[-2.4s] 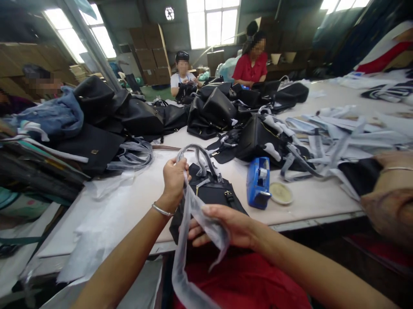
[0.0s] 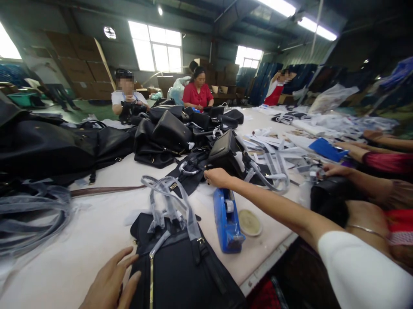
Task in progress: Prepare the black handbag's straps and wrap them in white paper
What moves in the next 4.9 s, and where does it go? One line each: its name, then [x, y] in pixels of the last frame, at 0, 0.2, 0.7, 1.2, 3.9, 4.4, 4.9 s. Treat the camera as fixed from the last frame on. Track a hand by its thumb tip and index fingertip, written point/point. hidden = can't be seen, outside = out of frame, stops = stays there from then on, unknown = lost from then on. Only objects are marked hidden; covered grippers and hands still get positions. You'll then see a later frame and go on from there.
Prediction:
left hand: [138, 268]/[141, 252] [161, 231]/[163, 222] [192, 203]/[195, 197] [181, 184]/[187, 178] unknown
right hand: [207, 182]/[207, 179] [202, 190]/[205, 185] [202, 185]/[200, 186] [200, 179]/[196, 175] [197, 192]/[199, 190] [191, 195]/[192, 195] [208, 171]/[206, 169]

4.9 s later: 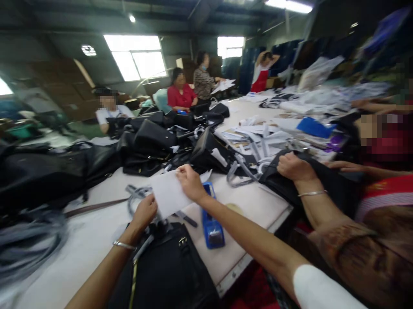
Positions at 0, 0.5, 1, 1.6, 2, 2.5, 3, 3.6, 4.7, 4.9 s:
black handbag with gold zipper: [169, 270] [169, 270] [169, 270] [170, 289] [166, 300] outside [164, 307] outside [170, 302] [170, 303]
small white paper sheet: [169, 193] [146, 256] outside outside outside outside outside outside outside outside
left hand: [160, 199]/[166, 195] [144, 246]/[154, 232] outside outside outside outside/[82, 306] outside/[88, 308] outside/[100, 308] outside/[98, 294] outside/[94, 293]
right hand: [176, 175]/[175, 173] [147, 226]/[147, 214] [131, 292]/[124, 287] outside/[85, 299] outside outside/[75, 307] [79, 299]/[96, 265] [86, 294]/[90, 288] outside outside

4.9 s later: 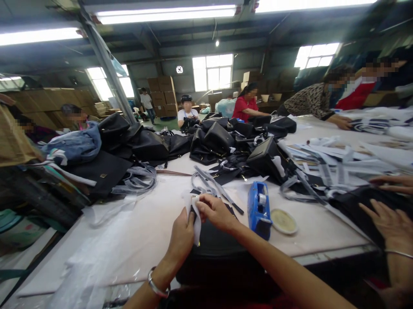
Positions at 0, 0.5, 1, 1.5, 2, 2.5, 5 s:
black handbag with gold zipper: [219, 249] [215, 251] [218, 245] [222, 238] [225, 246] [230, 252] hidden
small white paper sheet: [194, 218] [194, 213] [196, 215] [197, 214] [200, 204] [203, 206] hidden
left hand: [194, 211]/[197, 205] [198, 207]/[197, 202] [201, 208]/[201, 204] [202, 208]/[202, 204] [207, 208]/[205, 209] [209, 209]/[205, 210] unknown
right hand: [198, 204]/[197, 206] [202, 203]/[199, 203] [205, 203]/[201, 203] [201, 203]/[203, 203] [204, 199]/[208, 203] [210, 203]/[207, 202] [268, 211]/[266, 214]

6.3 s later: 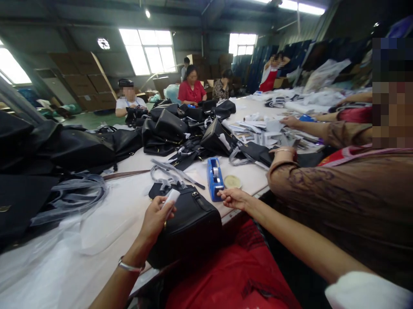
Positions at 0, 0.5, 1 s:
piece of clear tape: [219, 193] [182, 197] [168, 190]
left hand: [176, 200]/[172, 202] [176, 199]/[172, 202] [169, 195]/[168, 200]
right hand: [221, 195]/[219, 196] [188, 197]/[185, 200] [174, 194]/[166, 187]

